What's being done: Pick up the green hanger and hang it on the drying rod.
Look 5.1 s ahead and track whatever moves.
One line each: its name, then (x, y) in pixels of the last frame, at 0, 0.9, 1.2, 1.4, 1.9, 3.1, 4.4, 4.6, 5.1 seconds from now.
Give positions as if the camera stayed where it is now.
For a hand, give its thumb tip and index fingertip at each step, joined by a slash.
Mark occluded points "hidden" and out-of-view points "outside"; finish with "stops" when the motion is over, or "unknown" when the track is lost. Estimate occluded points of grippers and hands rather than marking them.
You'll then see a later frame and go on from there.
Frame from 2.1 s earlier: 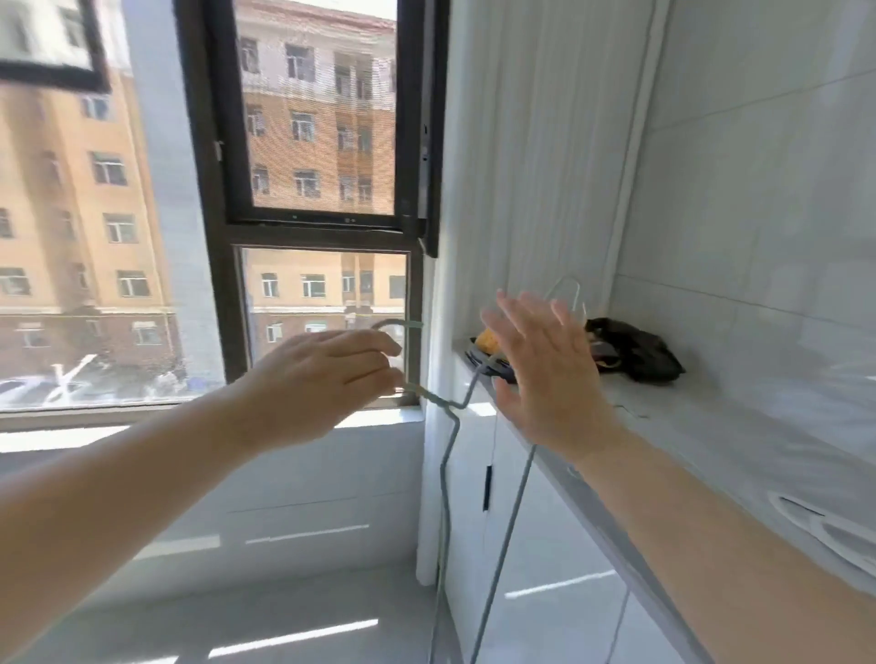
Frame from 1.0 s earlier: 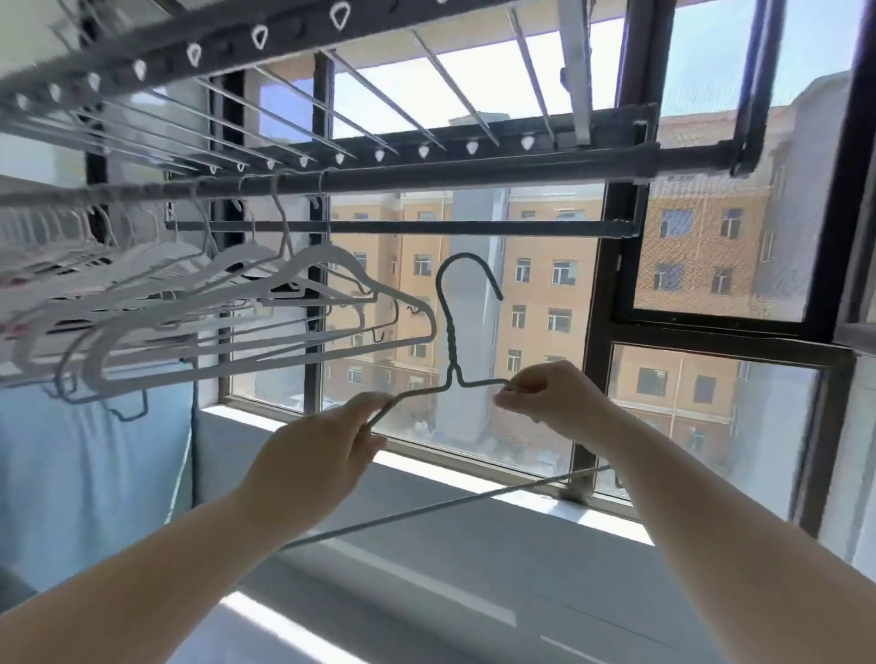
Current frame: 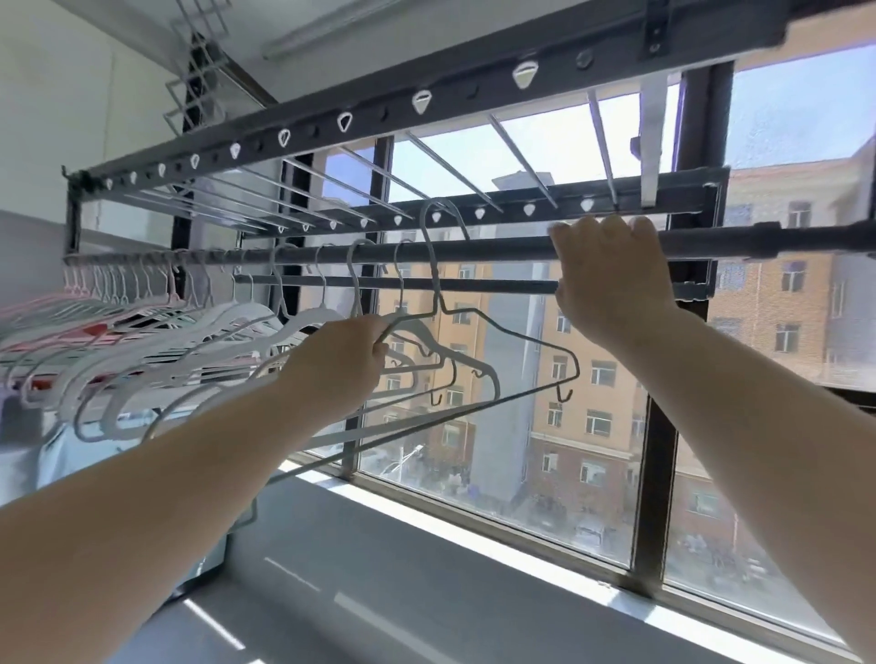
green wire hanger: (435, 363) (450, 384) (500, 421) stops
left hand: (383, 333)/(388, 329) (425, 335)/(429, 298) (547, 419)/(555, 381) (655, 593)/(683, 549) unknown
right hand: (569, 266)/(559, 222) (567, 279)/(555, 218) (620, 376)/(609, 327) (789, 470)/(749, 432) unknown

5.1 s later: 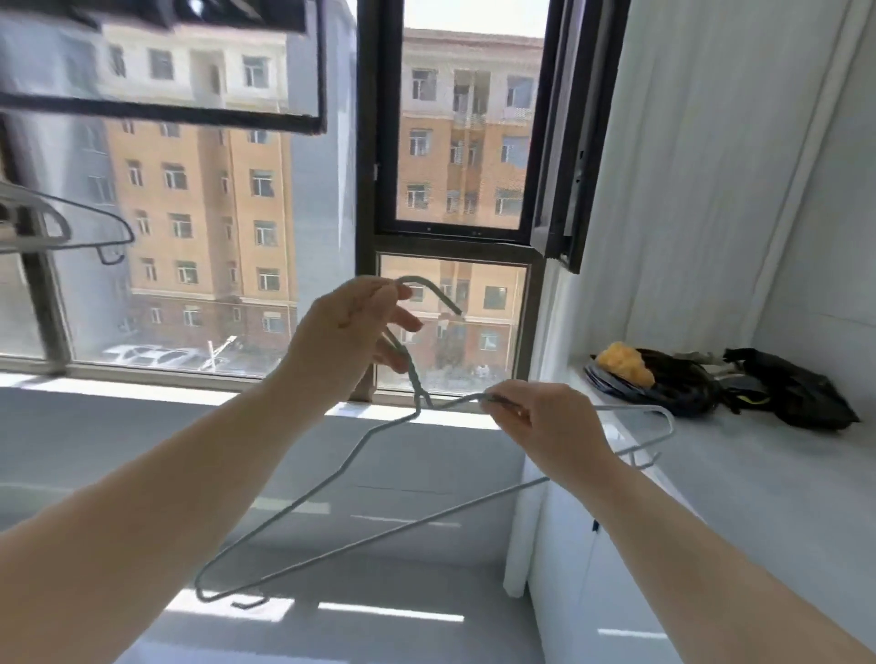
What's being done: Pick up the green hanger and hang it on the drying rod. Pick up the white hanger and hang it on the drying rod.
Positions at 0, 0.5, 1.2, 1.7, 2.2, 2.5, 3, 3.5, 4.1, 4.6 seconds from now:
green wire hanger: (424, 465) (27, 364) outside outside outside outside outside hidden hidden hidden
left hand: (394, 287)/(419, 296) outside outside outside outside outside (116, 267)/(146, 285) (507, 481)/(518, 487) outside outside
right hand: (479, 397)/(481, 404) (100, 278)/(105, 299) outside outside outside outside (207, 230)/(204, 219) (690, 488)/(681, 490) outside outside

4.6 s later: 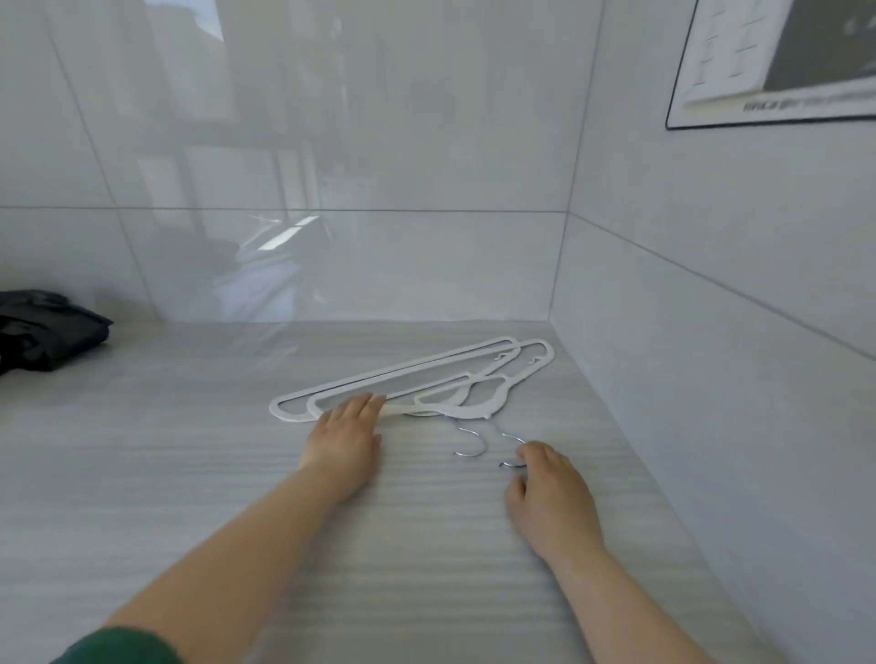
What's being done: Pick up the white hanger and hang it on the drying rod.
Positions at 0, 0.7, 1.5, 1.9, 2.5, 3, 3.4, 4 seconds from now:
white plastic hanger: (449, 387) (409, 349) (385, 394) (374, 372) (386, 351) (387, 388) (172, 615) hidden
left hand: (378, 421)/(382, 377) (338, 387)/(341, 386) (322, 424)/(329, 408) (305, 436)/(314, 421) (331, 454)/(342, 444) (220, 420)/(244, 412) outside unknown
right hand: (522, 473)/(520, 454) (523, 462)/(513, 454) (502, 463)/(494, 449) (530, 413)/(522, 400) (486, 394)/(477, 390) (495, 302)/(473, 284) (225, 455)/(266, 507) unknown

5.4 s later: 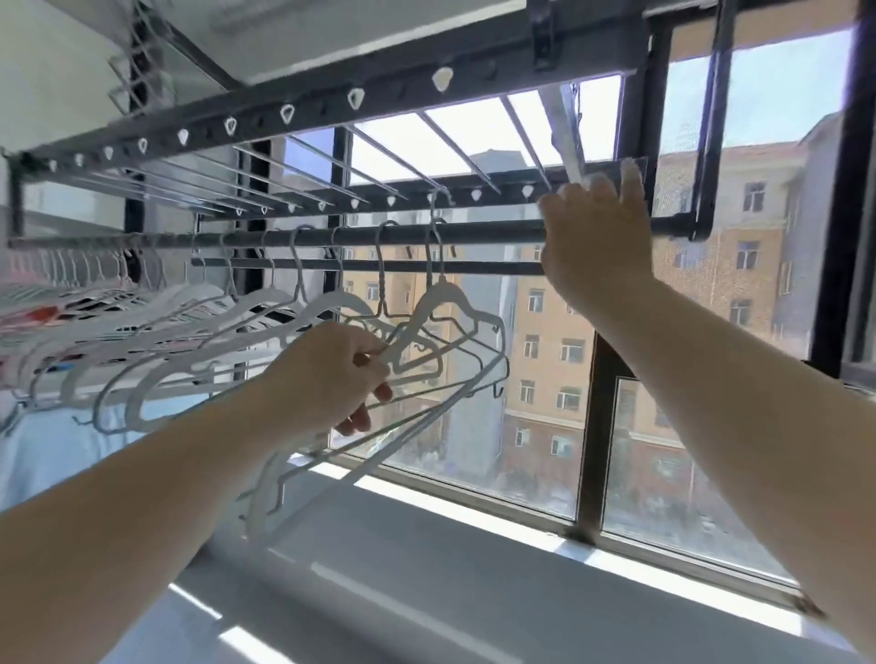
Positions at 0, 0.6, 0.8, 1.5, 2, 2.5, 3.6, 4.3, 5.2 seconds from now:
white plastic hanger: (424, 359) (463, 363) (461, 368) (472, 365) stops
left hand: (387, 358)/(403, 367) (439, 359)/(450, 367) (437, 359)/(447, 364) (512, 393)/(521, 366) (762, 653)/outside unknown
right hand: (562, 224)/(554, 196) (559, 243)/(554, 212) (560, 244)/(553, 211) (605, 349)/(594, 313) outside unknown

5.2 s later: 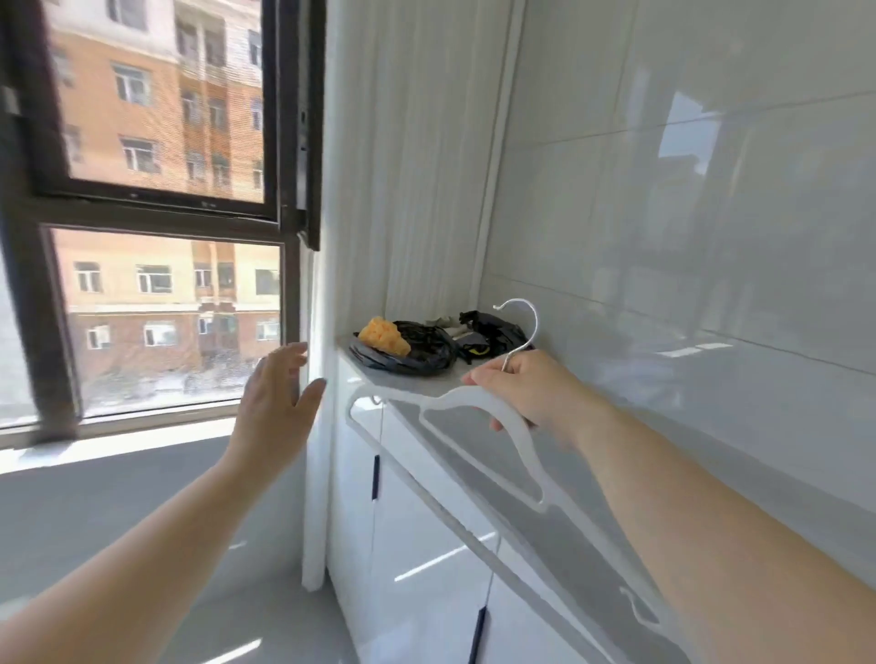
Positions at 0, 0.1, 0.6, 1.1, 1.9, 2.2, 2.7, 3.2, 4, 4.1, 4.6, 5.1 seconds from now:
white plastic hanger: (479, 472) (452, 496) outside hidden hidden hidden hidden hidden hidden hidden hidden hidden
left hand: (316, 380)/(306, 346) (277, 400)/(280, 374) outside unknown
right hand: (469, 367)/(454, 381) (417, 355)/(401, 372) outside unknown

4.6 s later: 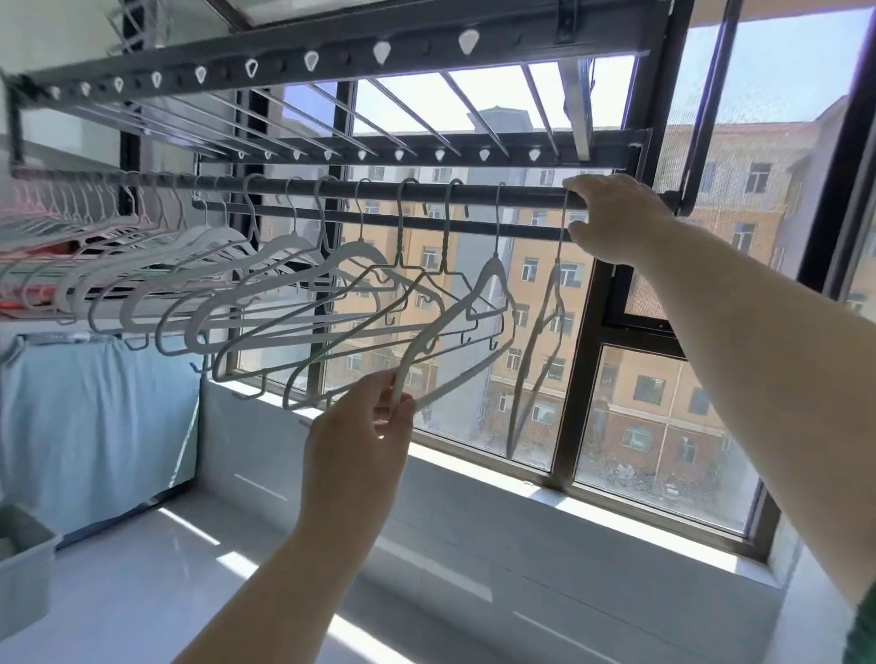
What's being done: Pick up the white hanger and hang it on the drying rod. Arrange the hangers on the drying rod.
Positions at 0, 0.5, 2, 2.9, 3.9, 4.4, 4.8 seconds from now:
white plastic hanger: (468, 329) (469, 332) (562, 350) stops
left hand: (409, 386)/(407, 369) (422, 397)/(418, 384) (65, 381)/(55, 384) (59, 322)/(87, 292) (148, 307)/(158, 266) (134, 310)/(147, 264) (71, 295)/(104, 254)
right hand: (580, 219)/(568, 174) (579, 220)/(563, 170) (368, 168)/(379, 176) (29, 301)/(33, 261) (215, 341)/(244, 328) (202, 340)/(238, 318) (150, 297)/(194, 283)

